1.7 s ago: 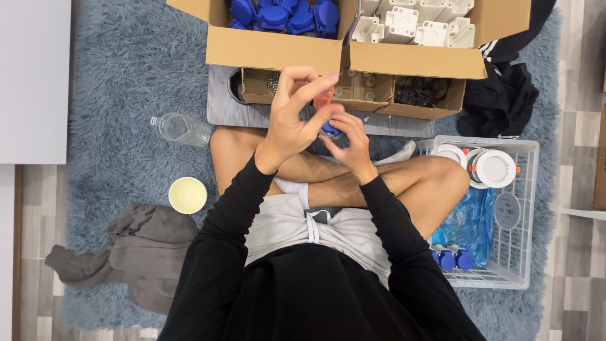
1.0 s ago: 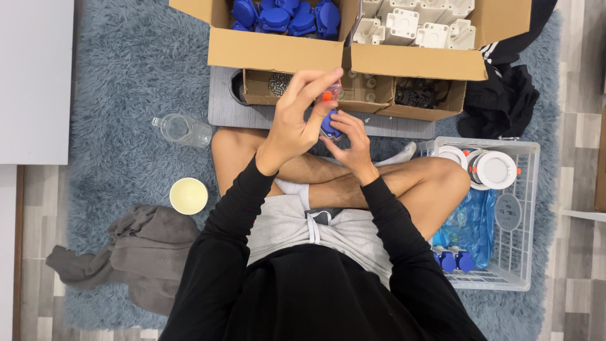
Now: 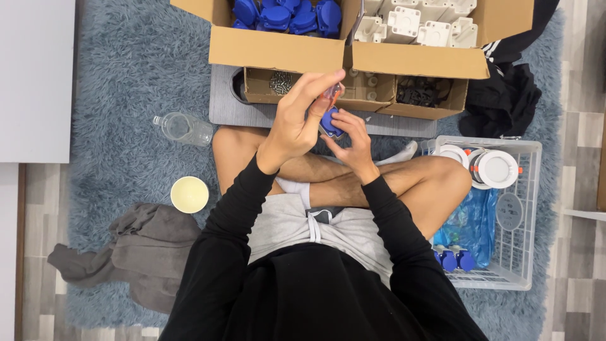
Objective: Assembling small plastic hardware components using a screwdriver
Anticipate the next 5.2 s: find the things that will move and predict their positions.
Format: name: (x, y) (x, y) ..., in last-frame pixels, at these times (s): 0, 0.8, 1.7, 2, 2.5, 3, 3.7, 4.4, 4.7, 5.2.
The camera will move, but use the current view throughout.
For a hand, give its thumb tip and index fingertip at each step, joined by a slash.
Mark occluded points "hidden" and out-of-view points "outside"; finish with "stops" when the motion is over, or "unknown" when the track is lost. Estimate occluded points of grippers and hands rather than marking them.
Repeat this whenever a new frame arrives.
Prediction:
orange-handled screwdriver: (332, 96) (330, 101) (327, 99) (330, 98) (324, 97) (331, 99) (325, 106) (325, 101) (290, 77) (261, 68)
left hand: (329, 97)/(346, 72) (342, 107)/(340, 76) (339, 106)/(335, 76) (329, 102)/(340, 76) (342, 109)/(335, 73) (332, 102)/(340, 79) (343, 112)/(336, 83) (331, 110)/(334, 76) (298, 79)/(279, 50) (271, 67)/(245, 56)

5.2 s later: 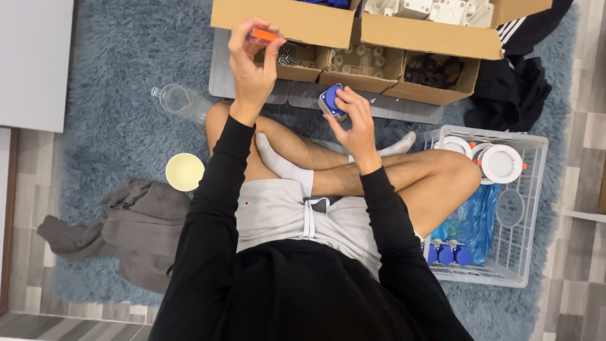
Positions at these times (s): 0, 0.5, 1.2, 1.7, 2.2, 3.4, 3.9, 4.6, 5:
orange-handled screwdriver: (270, 38) (262, 42) (268, 114) (262, 128) (263, 140) (264, 141) (259, 141) (224, 114) (228, 96)
small metal screw: hidden hidden hidden (334, 131) (335, 147) (336, 152) (333, 149) (309, 116) (306, 106)
left hand: (281, 40)/(254, 21) (276, 41)/(249, 24) (262, 112)/(200, 88) (253, 127)/(189, 103) (248, 138)/(194, 116) (244, 134)/(201, 122) (238, 135)/(196, 125) (197, 107)/(140, 102) (215, 89)/(147, 78)
right hand: (327, 115)/(336, 103) (328, 113)/(336, 100) (339, 120)/(338, 103) (336, 131)/(338, 121) (340, 142)/(344, 135) (339, 153)/(345, 153) (334, 153)/(340, 154) (313, 103)/(323, 85) (321, 102)/(322, 85)

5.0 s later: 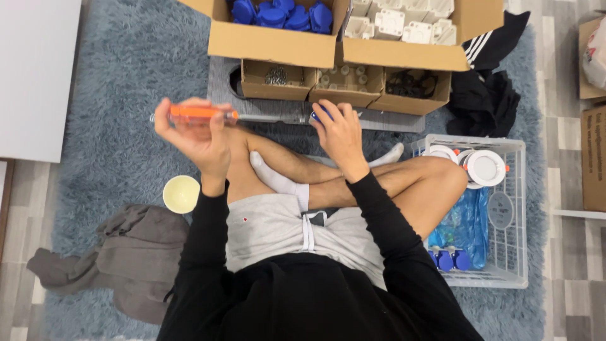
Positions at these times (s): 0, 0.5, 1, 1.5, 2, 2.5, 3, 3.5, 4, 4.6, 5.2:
orange-handled screwdriver: (232, 115) (259, 90) (288, 87) (313, 75) (318, 78) (323, 91) (307, 81) (316, 94) (304, 86) (310, 82) (314, 80)
left hand: (220, 110)/(159, 101) (263, 89)/(223, 65) (298, 91)/(274, 67) (329, 84)/(320, 57) (332, 83)/(330, 54) (326, 86)/(334, 69) (307, 74)/(308, 61) (322, 83)/(330, 72) (300, 69)/(301, 59) (328, 85)/(320, 63) (331, 89)/(326, 59)
right hand: (314, 120)/(313, 104) (316, 132)/(318, 129) stops

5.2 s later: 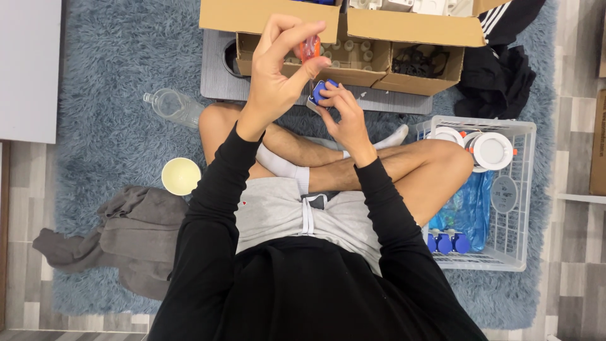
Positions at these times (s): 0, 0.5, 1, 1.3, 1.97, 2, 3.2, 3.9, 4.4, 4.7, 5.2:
left hand: (330, 64)/(324, 28) (333, 67)/(325, 30) (332, 68)/(327, 32) (312, 54)/(321, 22) (327, 61)/(326, 28) (329, 62)/(326, 28) (323, 60)/(323, 27) (316, 56)/(322, 23) (310, 54)/(322, 26) (329, 61)/(327, 30) (327, 60)/(327, 27)

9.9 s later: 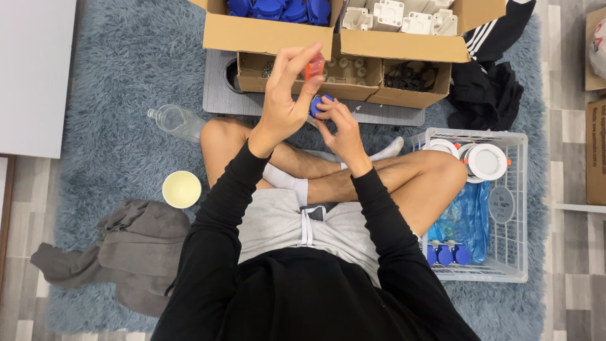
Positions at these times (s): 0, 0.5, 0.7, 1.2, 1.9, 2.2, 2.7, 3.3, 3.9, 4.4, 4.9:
left hand: (322, 78)/(320, 47) (332, 85)/(324, 49) (324, 78)/(322, 47) (330, 82)/(321, 47) (321, 77)/(321, 46) (332, 84)/(323, 49) (319, 76)/(320, 43) (327, 82)/(322, 45) (329, 83)/(322, 48) (331, 85)/(322, 49) (317, 76)/(316, 44)

